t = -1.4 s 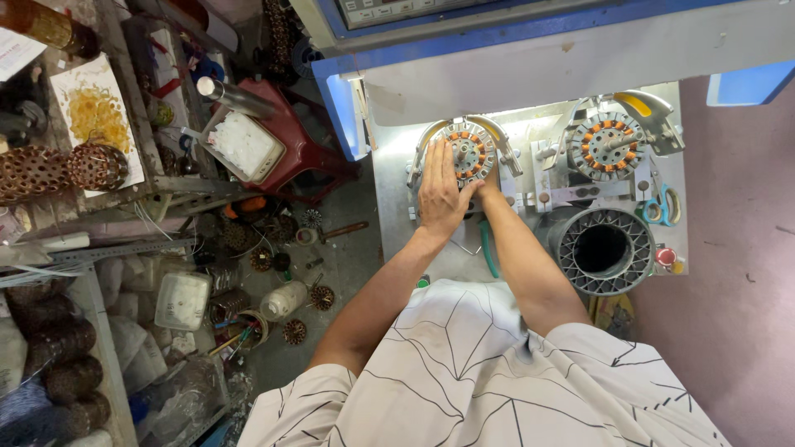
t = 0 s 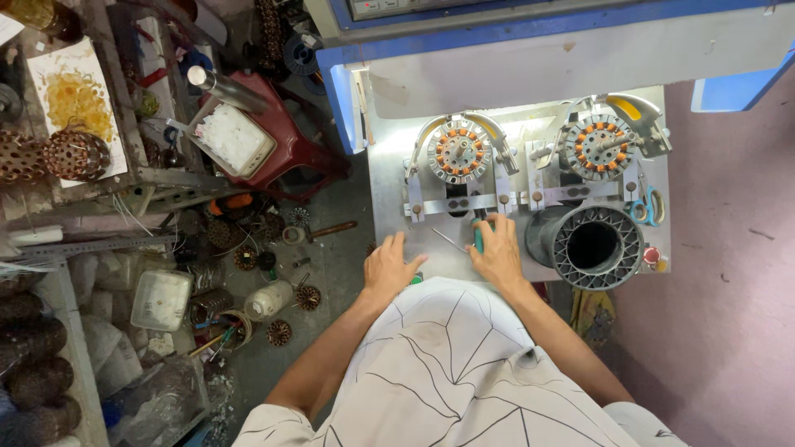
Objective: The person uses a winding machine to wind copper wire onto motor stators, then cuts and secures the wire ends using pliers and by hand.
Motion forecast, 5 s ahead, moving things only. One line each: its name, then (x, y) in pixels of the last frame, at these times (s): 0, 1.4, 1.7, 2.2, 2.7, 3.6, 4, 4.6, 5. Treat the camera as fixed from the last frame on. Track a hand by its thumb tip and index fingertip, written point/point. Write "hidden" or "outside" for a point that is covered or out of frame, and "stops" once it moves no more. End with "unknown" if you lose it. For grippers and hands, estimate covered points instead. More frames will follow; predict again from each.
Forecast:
thin metal hex key: (447, 238) (447, 238) (461, 222) (488, 195) (479, 197) (479, 196) (474, 195) (477, 207) (456, 244)
teal-handled pliers: (481, 238) (506, 247) stops
left hand: (424, 259)/(404, 237) (410, 275)/(397, 265) (448, 211)/(451, 209) (465, 172)/(463, 168) (460, 168)/(464, 168) (458, 166)/(463, 165) (459, 161)/(463, 162) (467, 168)/(469, 171) (465, 232)/(461, 226)
right hand: (469, 249)/(476, 227) (463, 251)/(470, 246) (466, 237)/(467, 237) (484, 205)/(489, 196) (479, 203)/(485, 197) (480, 201)/(483, 207) (475, 202)/(479, 205) (483, 208)/(480, 221) (518, 135)/(531, 114)

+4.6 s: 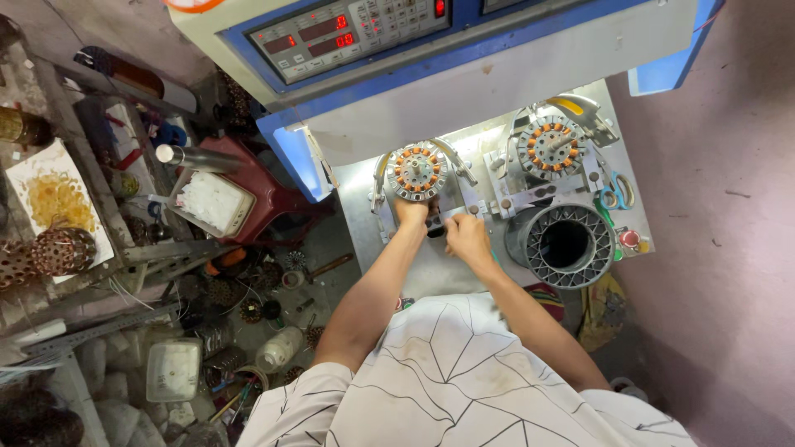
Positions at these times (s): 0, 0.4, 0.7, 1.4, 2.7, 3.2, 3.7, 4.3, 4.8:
thin metal hex key: (442, 220) (431, 259) (425, 269) (425, 269) (425, 269) (425, 269) (425, 269) (416, 266) (427, 259)
left hand: (427, 184)/(429, 187) (435, 246)/(431, 241) (410, 270)/(404, 265) (393, 265)/(390, 271) (393, 262)/(389, 271) (393, 261)/(390, 270) (393, 261)/(389, 271) (405, 255)/(396, 256) (411, 248)/(416, 252)
right hand: (447, 220)/(447, 233) (435, 157)/(441, 137) (387, 68)/(406, 25) (379, 71)/(388, 19) (383, 59)/(401, 24) (384, 57)/(400, 20) (384, 60)/(388, 26) (418, 274)/(426, 267) (431, 262)/(434, 258)

